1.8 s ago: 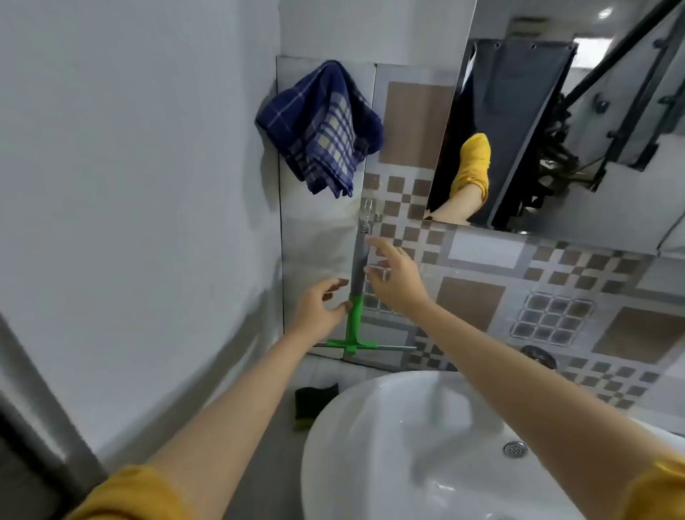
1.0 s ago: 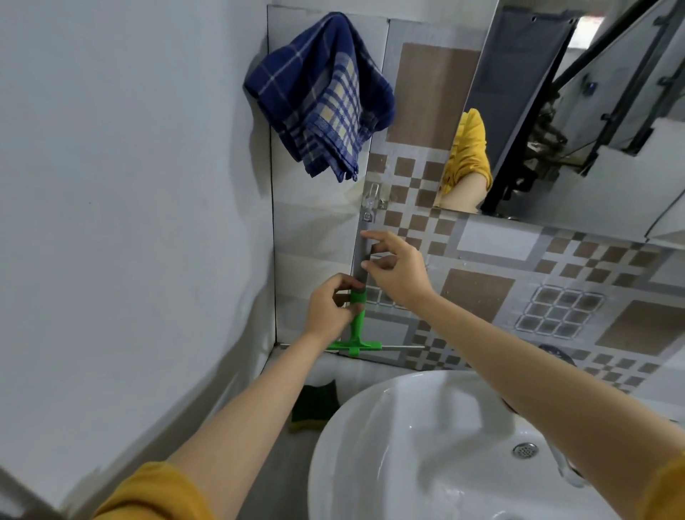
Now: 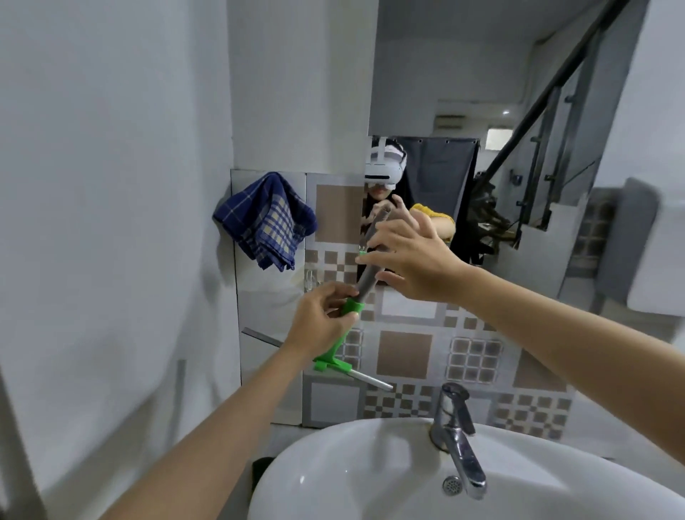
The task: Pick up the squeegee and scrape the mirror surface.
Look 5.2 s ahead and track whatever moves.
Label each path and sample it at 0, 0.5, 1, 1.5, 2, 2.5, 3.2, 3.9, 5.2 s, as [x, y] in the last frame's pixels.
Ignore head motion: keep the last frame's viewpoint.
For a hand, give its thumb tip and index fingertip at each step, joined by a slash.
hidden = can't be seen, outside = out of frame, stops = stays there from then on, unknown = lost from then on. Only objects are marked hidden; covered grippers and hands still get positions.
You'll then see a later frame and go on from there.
green and grey squeegee: [347, 315] [437, 244] [538, 92] outside outside outside outside [589, 29] [467, 93]
left hand: [357, 316]/[358, 295] [450, 261]/[459, 241] [455, 153]/[437, 118] [395, 165]/[378, 108] [371, 171]/[371, 124] [390, 152]/[375, 127] [371, 171]/[371, 125] [363, 176]/[362, 130] [360, 219]/[361, 162]
right hand: [380, 275]/[364, 259] [494, 246]/[467, 232] [571, 130]/[563, 102] outside outside outside outside [570, 77]/[577, 65] [476, 158]/[483, 123]

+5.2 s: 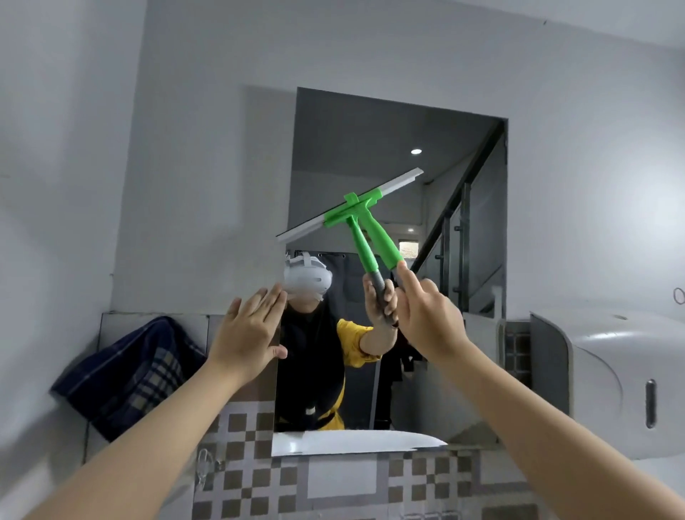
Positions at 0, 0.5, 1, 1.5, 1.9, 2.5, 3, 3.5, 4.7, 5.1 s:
green and grey squeegee: [382, 242] [449, 252] [507, 286] [473, 303] [404, 305] [372, 316] [409, 323] [479, 357] [393, 378] [354, 388]
left hand: [277, 368]/[277, 301] [279, 361]/[278, 301] [274, 368]/[277, 301] [280, 350]/[280, 295] [271, 402]/[277, 326] [271, 403]/[274, 338] [272, 396]/[273, 341] [270, 398]/[274, 341] [267, 413]/[273, 347] [273, 440]/[271, 363]
right hand: [399, 301]/[400, 268] [479, 291]/[472, 269] [525, 334]/[520, 312] [459, 344]/[465, 329] [384, 347]/[393, 333] [372, 377]/[380, 347] [444, 391]/[437, 353] [510, 416]/[507, 388] [357, 416]/[372, 406] [324, 441]/[346, 415]

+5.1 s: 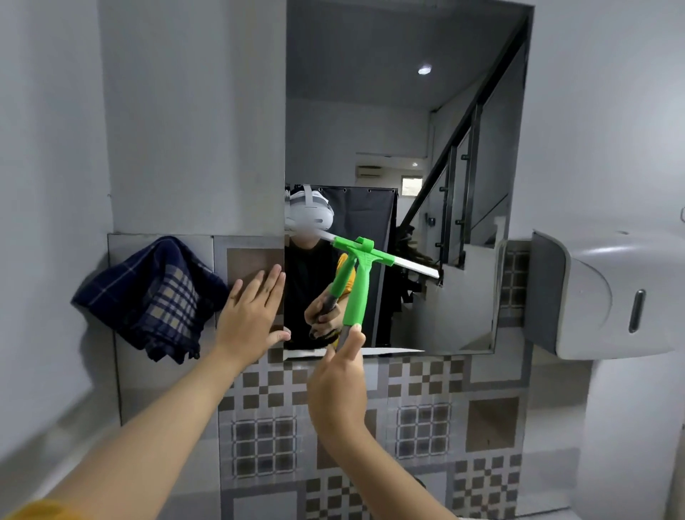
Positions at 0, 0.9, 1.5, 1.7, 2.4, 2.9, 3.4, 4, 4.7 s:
green and grey squeegee: [358, 299] [418, 308] [495, 354] [487, 364] [413, 370] [358, 379] [370, 385] [369, 398] [363, 434]
left hand: [284, 347]/[277, 281] [286, 339]/[284, 284] [284, 339]/[285, 286] [284, 339]/[287, 286] [284, 341]/[286, 285] [278, 340]/[277, 288] [267, 335]/[282, 288] [267, 339]/[280, 289] [360, 418]/[375, 392]
right hand: [330, 344]/[350, 322] [461, 379]/[449, 333] [513, 420]/[518, 390] [486, 414]/[495, 395] [381, 402]/[396, 392] [336, 434]/[351, 411] [362, 442]/[375, 412] [366, 458]/[377, 424] [412, 489]/[400, 451]

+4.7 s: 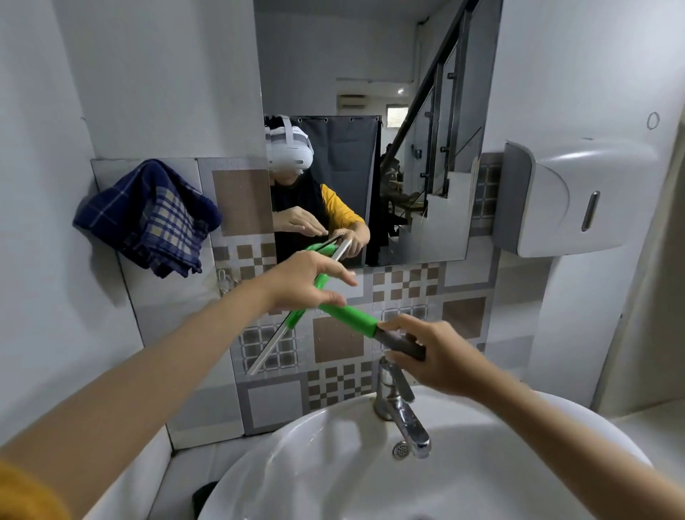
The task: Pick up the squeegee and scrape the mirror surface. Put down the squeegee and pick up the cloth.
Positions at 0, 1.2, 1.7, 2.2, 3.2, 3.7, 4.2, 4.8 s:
green and grey squeegee: [350, 316] [235, 349] [232, 385] [237, 378] stops
blue plaid cloth: [150, 217] [150, 217] [150, 217] [150, 217] [168, 209] [200, 221] [252, 225] [268, 233]
left hand: [346, 304]/[359, 285] [244, 358]/[233, 332] [241, 391]/[227, 368] [217, 355]/[207, 337] [115, 173]/[125, 159] [158, 147]/[173, 131] [218, 149]/[239, 134] [247, 154]/[250, 146]
right hand: [390, 351]/[381, 327] [241, 297]/[244, 257] [228, 338]/[228, 303] [225, 309]/[227, 284] [192, 157]/[177, 156] [228, 177]/[218, 161] [259, 155]/[257, 143] [259, 161]/[271, 130]

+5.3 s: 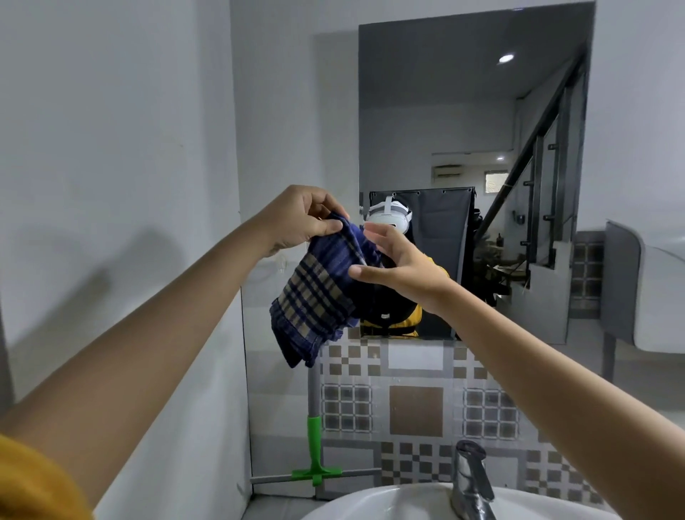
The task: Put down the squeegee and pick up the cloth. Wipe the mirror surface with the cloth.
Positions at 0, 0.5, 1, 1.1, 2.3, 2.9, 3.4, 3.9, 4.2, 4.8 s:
blue plaid cloth: [324, 289] [344, 296] [384, 284] [390, 292] [418, 272] [461, 115] [377, 74] [406, 53] [493, 41] [511, 78]
left hand: [340, 225]/[346, 221] [345, 226]/[342, 224] [378, 220]/[374, 221] [387, 230]/[381, 231] [409, 246]/[418, 226] [393, 163]/[380, 129] [378, 205]/[364, 145] [379, 204]/[361, 151] [374, 210]/[358, 150] [378, 215]/[365, 141]
right hand: [349, 271]/[359, 232] [357, 275]/[366, 248] [408, 257]/[401, 252] [415, 266]/[428, 257] [419, 244]/[419, 225] [442, 117]/[469, 84] [344, 93]/[354, 52] [370, 65]/[386, 17] [456, 42]/outside [484, 52]/[522, 31]

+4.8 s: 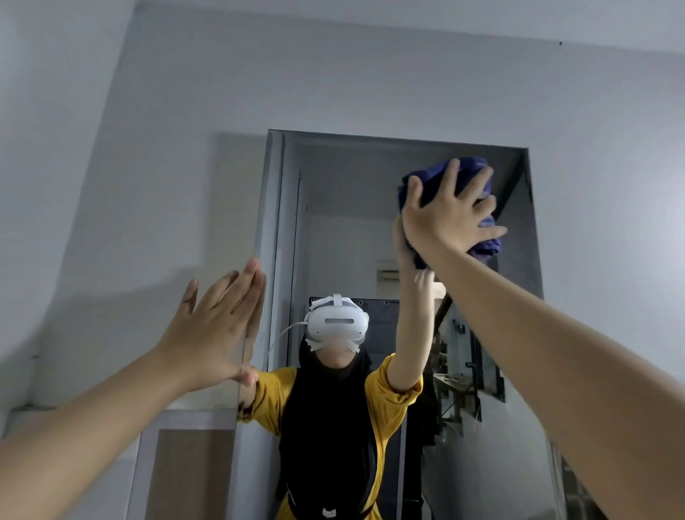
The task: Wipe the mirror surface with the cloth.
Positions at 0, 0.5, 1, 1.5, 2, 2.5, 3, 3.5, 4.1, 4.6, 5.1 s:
blue plaid cloth: [449, 210] [304, 237] [512, 282] [381, 289] [327, 327] [501, 363] [428, 400] [290, 400] [448, 439] [496, 484] [307, 475]
left hand: [269, 379]/[256, 267] [251, 441]/[254, 321] [263, 428]/[248, 314] [262, 428]/[250, 339] [230, 510]/[236, 395] [229, 515]/[233, 398] outside/[239, 435] outside/[227, 481] outside/[227, 479] outside/[224, 485] outside/[214, 516]
right hand: [417, 179]/[457, 163] [259, 259]/[260, 215] [474, 268]/[498, 236] [336, 272]/[371, 239] [282, 364]/[286, 310] [463, 355]/[490, 318] [385, 380]/[425, 347] [235, 428]/[252, 375] [407, 462]/[422, 417] [463, 457]/[494, 437] [256, 483]/[289, 440]

